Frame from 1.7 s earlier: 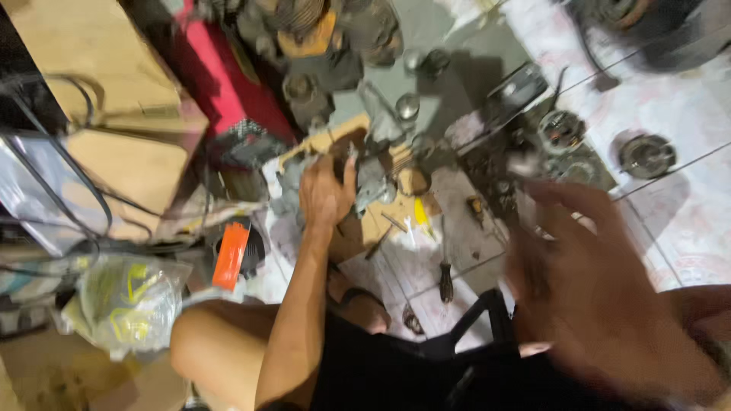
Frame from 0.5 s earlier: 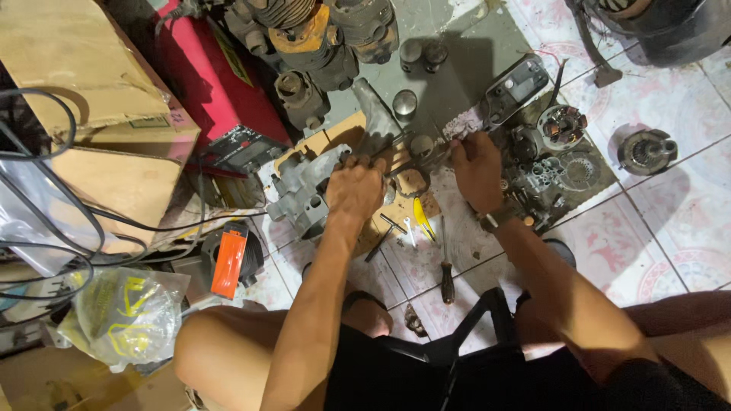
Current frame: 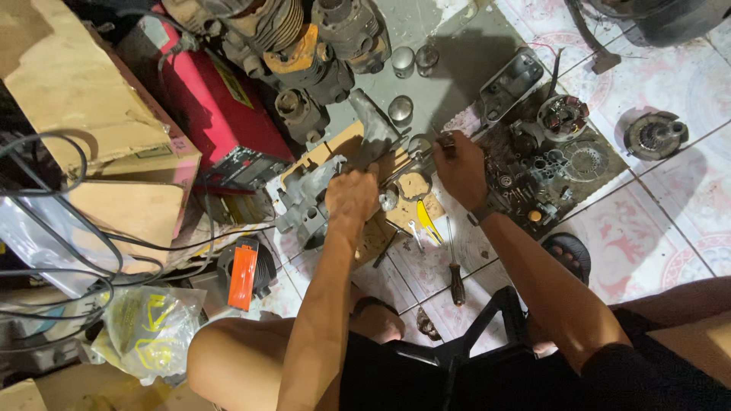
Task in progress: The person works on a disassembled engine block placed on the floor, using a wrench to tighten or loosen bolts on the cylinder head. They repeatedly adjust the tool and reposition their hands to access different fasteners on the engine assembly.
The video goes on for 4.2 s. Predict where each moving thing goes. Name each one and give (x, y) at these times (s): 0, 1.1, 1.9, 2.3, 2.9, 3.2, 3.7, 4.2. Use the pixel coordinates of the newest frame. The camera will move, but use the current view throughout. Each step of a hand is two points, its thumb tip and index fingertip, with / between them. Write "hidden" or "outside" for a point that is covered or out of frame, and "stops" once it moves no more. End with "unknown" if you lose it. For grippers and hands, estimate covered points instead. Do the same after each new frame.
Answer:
long steel T-handle wrench: (413, 159) (425, 170) (425, 165) (412, 157) (404, 143) (420, 156) hidden hidden
left hand: (366, 185)/(366, 192) (371, 188)/(371, 184) (370, 187)/(372, 181) (368, 187)/(371, 184) (369, 185)/(373, 180) (369, 187)/(372, 180) (371, 190)/(373, 178) (380, 196)/(374, 174)
right hand: (437, 142)/(441, 142) (442, 182)/(445, 181) (434, 170)/(436, 167) (432, 146)/(430, 145) (422, 130)/(422, 132) (434, 138)/(434, 136) (432, 238)/(434, 229) (414, 249)/(419, 243)

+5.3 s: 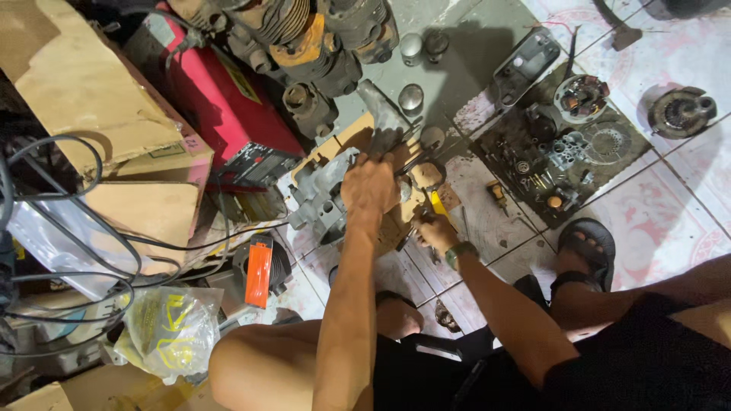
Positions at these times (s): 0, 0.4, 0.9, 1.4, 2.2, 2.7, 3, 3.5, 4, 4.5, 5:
grey engine crankcase: (332, 186) (339, 190) (345, 186) (347, 186) (350, 186) (351, 186) (362, 183) stops
black T-handle socket wrench: (408, 235) (491, 134) (444, 146) (439, 147) (435, 147) (435, 147) (449, 137) stops
left hand: (387, 188)/(384, 173) (387, 188)/(387, 171) (397, 190)/(392, 169) (401, 185)/(391, 166) (400, 187)/(392, 170) (402, 186)/(395, 169) (421, 171)/(415, 171) (437, 160)/(426, 157) stops
right hand: (417, 222)/(416, 222) (484, 143)/(487, 157) (468, 117)/(466, 131) (463, 120)/(462, 135) (454, 122)/(454, 132) (458, 122)/(452, 132) (461, 118)/(459, 125) (454, 124)/(457, 133) (460, 124)/(460, 130) (457, 123)/(460, 129) (458, 124)/(464, 134)

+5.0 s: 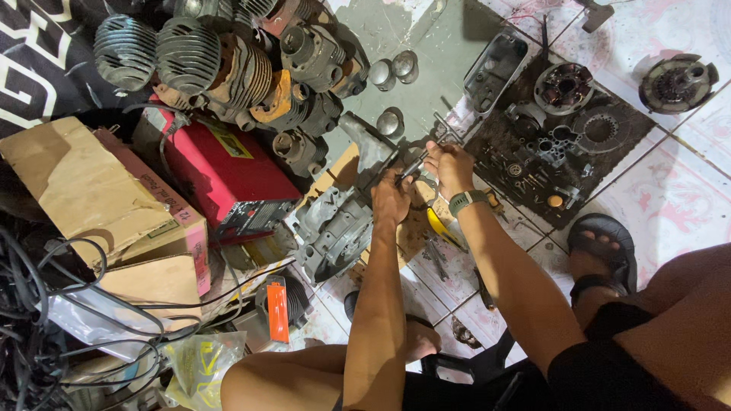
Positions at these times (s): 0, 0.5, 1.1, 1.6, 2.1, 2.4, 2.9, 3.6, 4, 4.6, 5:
right hand: (428, 139)/(438, 146) (429, 137)/(431, 141) (426, 134)/(434, 140) (428, 144)/(430, 149) (423, 141)/(427, 145) (428, 145)/(432, 143) (424, 143)/(424, 143) (433, 138)/(429, 139) (426, 137)/(428, 142) (428, 153)/(432, 145) (426, 155)/(427, 146)

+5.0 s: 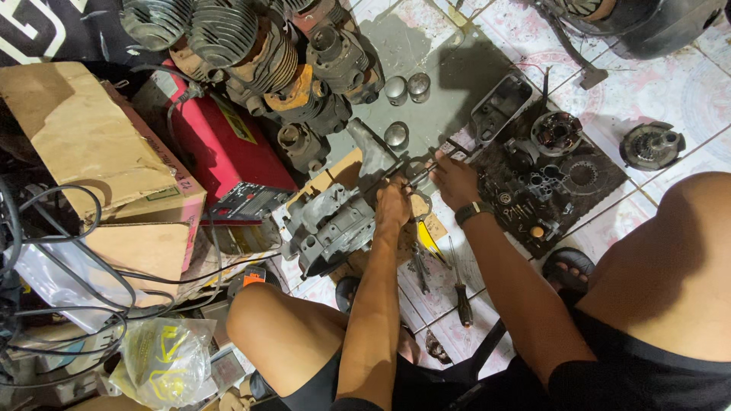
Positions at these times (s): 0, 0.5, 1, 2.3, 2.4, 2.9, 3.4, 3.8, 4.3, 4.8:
right hand: (434, 172)/(434, 164) (447, 163)/(442, 163) (431, 176)/(437, 159) (437, 169)/(438, 161) (435, 175)/(439, 161) (440, 171)/(435, 166) (438, 168)/(438, 165) (431, 174)/(435, 168) stops

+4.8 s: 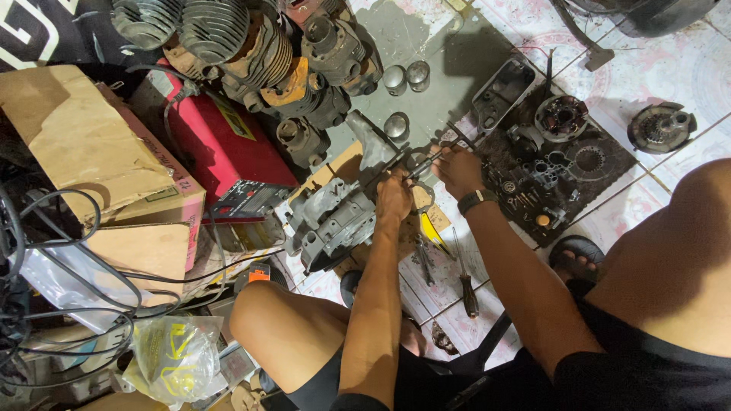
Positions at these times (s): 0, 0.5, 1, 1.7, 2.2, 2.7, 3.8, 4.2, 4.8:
right hand: (432, 165)/(436, 157) (435, 170)/(441, 167) (433, 166)/(438, 160) (435, 163)/(435, 153) (439, 164)/(437, 149) (439, 155)/(445, 144) (436, 163)/(437, 148) (445, 146)/(451, 141) (450, 143)/(452, 144)

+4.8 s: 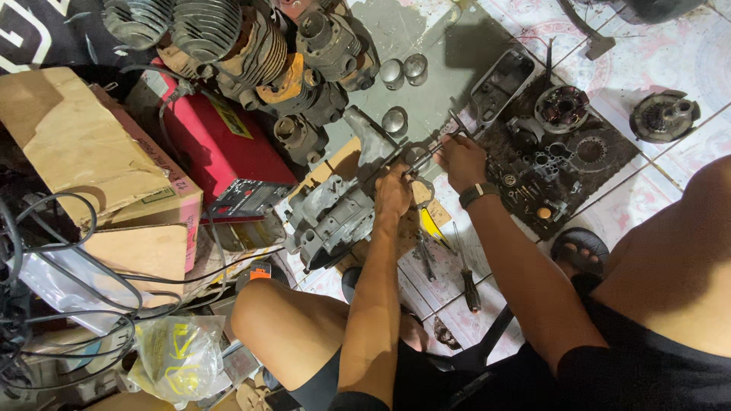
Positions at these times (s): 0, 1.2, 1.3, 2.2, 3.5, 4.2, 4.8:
right hand: (448, 139)/(450, 139) (445, 155)/(436, 150) (450, 147)/(445, 139) (440, 154)/(435, 144) (443, 158)/(441, 138) (451, 145)/(444, 144) (434, 158)/(438, 145)

